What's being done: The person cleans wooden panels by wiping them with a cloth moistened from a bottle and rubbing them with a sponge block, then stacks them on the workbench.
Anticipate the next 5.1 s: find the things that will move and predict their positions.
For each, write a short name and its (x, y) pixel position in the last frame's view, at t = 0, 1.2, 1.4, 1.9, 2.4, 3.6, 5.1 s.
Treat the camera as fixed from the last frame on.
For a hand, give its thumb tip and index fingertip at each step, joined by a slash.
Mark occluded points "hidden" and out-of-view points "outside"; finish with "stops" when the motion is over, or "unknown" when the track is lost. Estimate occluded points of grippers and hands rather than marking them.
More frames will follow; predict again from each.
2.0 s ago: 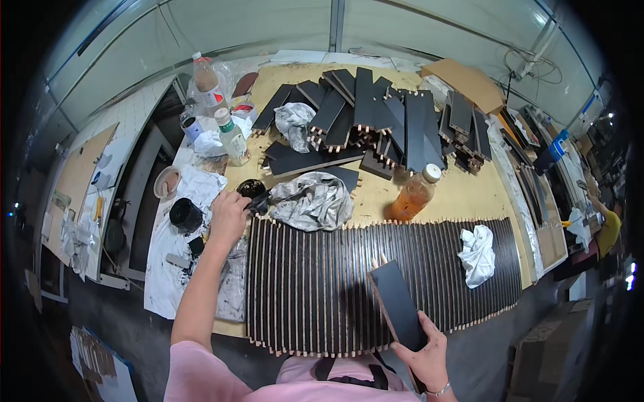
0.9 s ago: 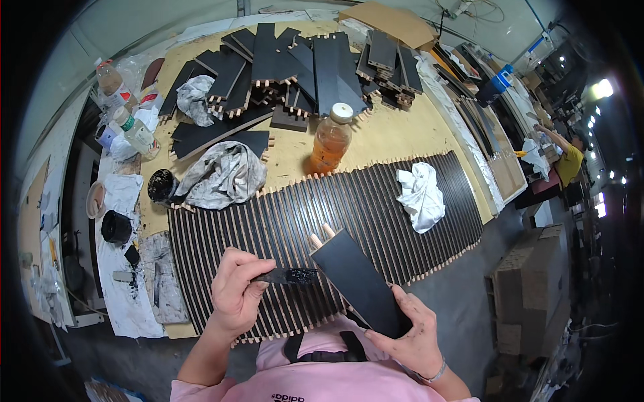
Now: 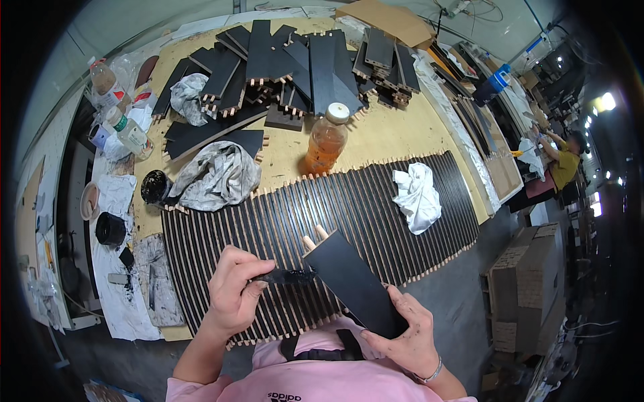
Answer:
black putty scraper: (284, 276) (278, 276) (280, 279) (281, 281) (281, 283) (276, 288) (283, 280)
left hand: (266, 280)/(268, 264) (264, 281)/(264, 265) (265, 283)/(265, 267) (265, 285)/(264, 271) (261, 288)/(264, 274) (261, 294)/(260, 277) (258, 288)/(264, 281)

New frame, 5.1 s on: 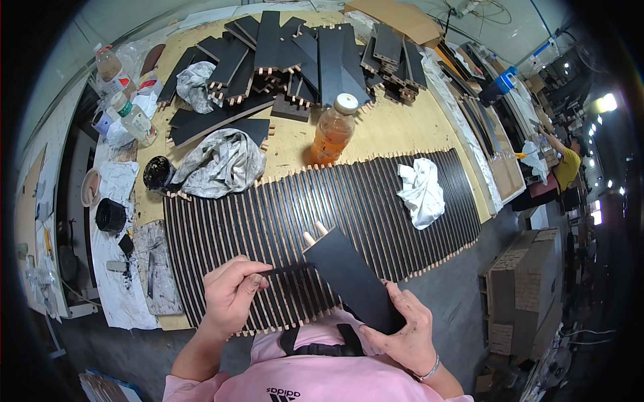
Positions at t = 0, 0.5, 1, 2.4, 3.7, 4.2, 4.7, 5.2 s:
black putty scraper: (286, 268) (294, 270) (284, 268) (159, 269) hidden hidden hidden hidden
short black doweled panel: (354, 279) (359, 278) (357, 279) (233, 53) (270, 36) stops
white wiping cloth: (421, 192) (421, 192) (421, 192) (421, 192) (433, 190) (446, 208) (481, 146) (487, 184)
long black doweled panel: hidden hidden hidden hidden (467, 179) (474, 179) (503, 206) (498, 188)
left hand: (260, 277)/(267, 269) (266, 281)/(277, 278) (254, 276)/(268, 277) (152, 288)/(156, 280) (435, 212)/(441, 187) (452, 218)/(455, 197) (486, 156)/(488, 143) (487, 189)/(496, 177)
right hand: (365, 330)/(384, 282) (365, 329)/(388, 283) (364, 330)/(386, 285) (210, 78)/(217, 66) (470, 200)/(471, 196) (476, 202)/(480, 187) (511, 211)/(497, 211) (501, 197)/(495, 188)

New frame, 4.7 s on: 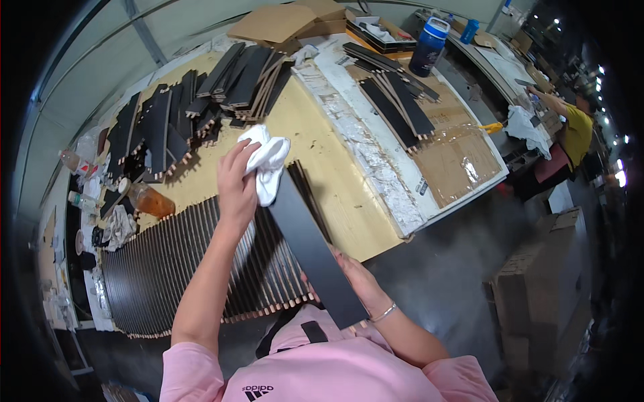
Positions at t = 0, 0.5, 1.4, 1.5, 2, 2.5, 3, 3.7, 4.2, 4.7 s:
white wiping cloth: (266, 161) (287, 215) (261, 259) (268, 258) (260, 254) (281, 170) (316, 255) (219, 177) (268, 232) (327, 326)
long black doweled panel: (314, 248) (357, 207) (360, 206) (360, 206) (361, 207) (314, 248) (315, 201) (295, 259) (310, 244) (363, 217)
left hand: (265, 175)/(259, 156) (265, 227)/(276, 205) (248, 269)/(251, 245) (255, 268)/(259, 244) (249, 264)/(244, 234) (270, 193)/(285, 170) (296, 269)/(310, 259) (207, 173)/(210, 163) (267, 219)/(260, 208) (325, 326)/(329, 317)
right hand: (337, 253)/(311, 255) (361, 221)/(360, 206) (326, 237)/(330, 239) (326, 238)/(330, 232) (364, 227)/(365, 210) (331, 242)/(305, 239) (341, 225)/(316, 229) (329, 275)/(307, 282) (320, 273)/(327, 242) (373, 211)/(355, 209)

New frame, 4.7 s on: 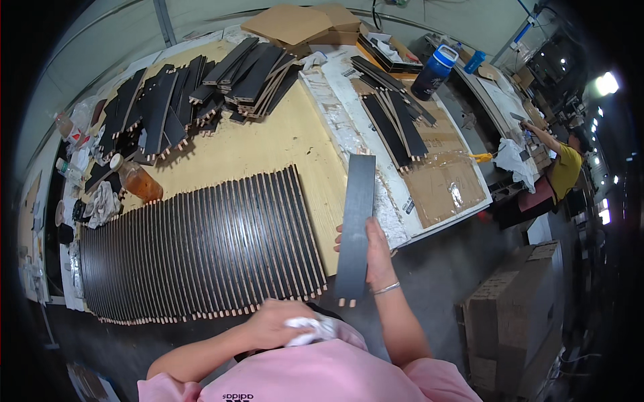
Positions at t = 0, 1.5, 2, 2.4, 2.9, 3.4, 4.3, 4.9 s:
white wiping cloth: (312, 330) (308, 300) (201, 166) (218, 175) (228, 232) (188, 206) (317, 291) (300, 290)
long black doweled panel: (356, 227) (341, 219) stops
long black doweled panel: (312, 225) (307, 210) (260, 264) (278, 270) (281, 279) (271, 261) (329, 205) (360, 213)
left hand: (310, 330)/(314, 321) (283, 323)/(303, 313) (199, 177)/(196, 160) (213, 183)/(213, 170) (237, 234)/(235, 205) (173, 187)/(175, 182) (303, 320)/(322, 311) (308, 296)/(304, 288)
right hand: (365, 222)/(347, 218) (321, 207)/(307, 196) (280, 254)/(252, 252) (304, 276)/(277, 264) (302, 286)/(282, 274) (281, 287)/(286, 245) (348, 200)/(314, 214) (387, 195)/(353, 196)

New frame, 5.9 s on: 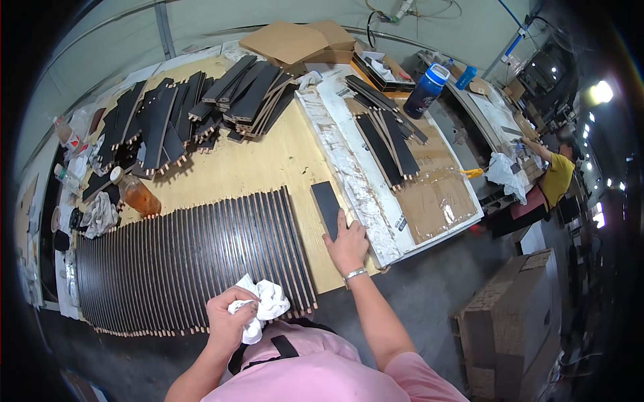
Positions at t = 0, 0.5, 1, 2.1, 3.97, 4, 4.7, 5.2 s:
white wiping cloth: (260, 306) (246, 297) (230, 205) (274, 235) (205, 221) (206, 228) (220, 258) (238, 248)
long black doweled panel: (333, 217) (338, 233) (338, 233) (338, 233) (338, 233) (338, 233) hidden hidden
long black doweled panel: hidden (304, 245) (275, 293) (279, 271) (311, 252) (318, 248) (336, 233) (336, 233)
long black doweled panel: hidden hidden hidden hidden hidden hidden (292, 250) (307, 242)
left hand: (253, 308)/(256, 305) (237, 296)/(239, 295) (227, 215)/(228, 193) (262, 257)/(277, 238) (199, 216)/(201, 204) (197, 225)/(200, 212) (210, 254)/(214, 244) (230, 243)/(234, 232)
right hand: (326, 238)/(343, 215) (304, 247)/(312, 257) (283, 285)/(261, 283) (289, 248)/(266, 254) (311, 262)/(312, 245) (316, 256)/(323, 235) (288, 255)/(296, 253) (318, 245)/(305, 245)

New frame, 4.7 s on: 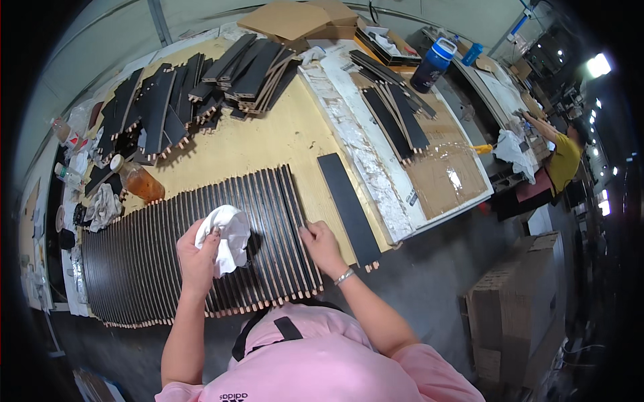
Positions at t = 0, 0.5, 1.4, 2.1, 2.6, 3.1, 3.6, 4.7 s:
white wiping cloth: (227, 238) (246, 227) (194, 163) (224, 226) (253, 176) (248, 222) (238, 244) (240, 216)
long black doweled panel: (303, 227) (318, 219) (277, 257) (277, 256) (298, 222) (329, 196) (347, 201) (347, 203)
long black doweled panel: hidden hidden hidden hidden hidden (295, 228) (295, 228) (301, 215)
left hand: (217, 234)/(221, 224) (237, 221)/(242, 210) (191, 183)/(193, 160) (231, 204)/(233, 198) (264, 200)/(262, 172) (248, 263)/(257, 244) (238, 277)/(241, 259) (235, 240)/(238, 218)
right hand: (299, 233)/(306, 230) (330, 220)/(316, 221) (302, 255)/(276, 258) (302, 264)/(284, 252) (315, 223)/(288, 228) (355, 185)/(317, 192) (346, 211)/(366, 193) (316, 218)/(299, 218)

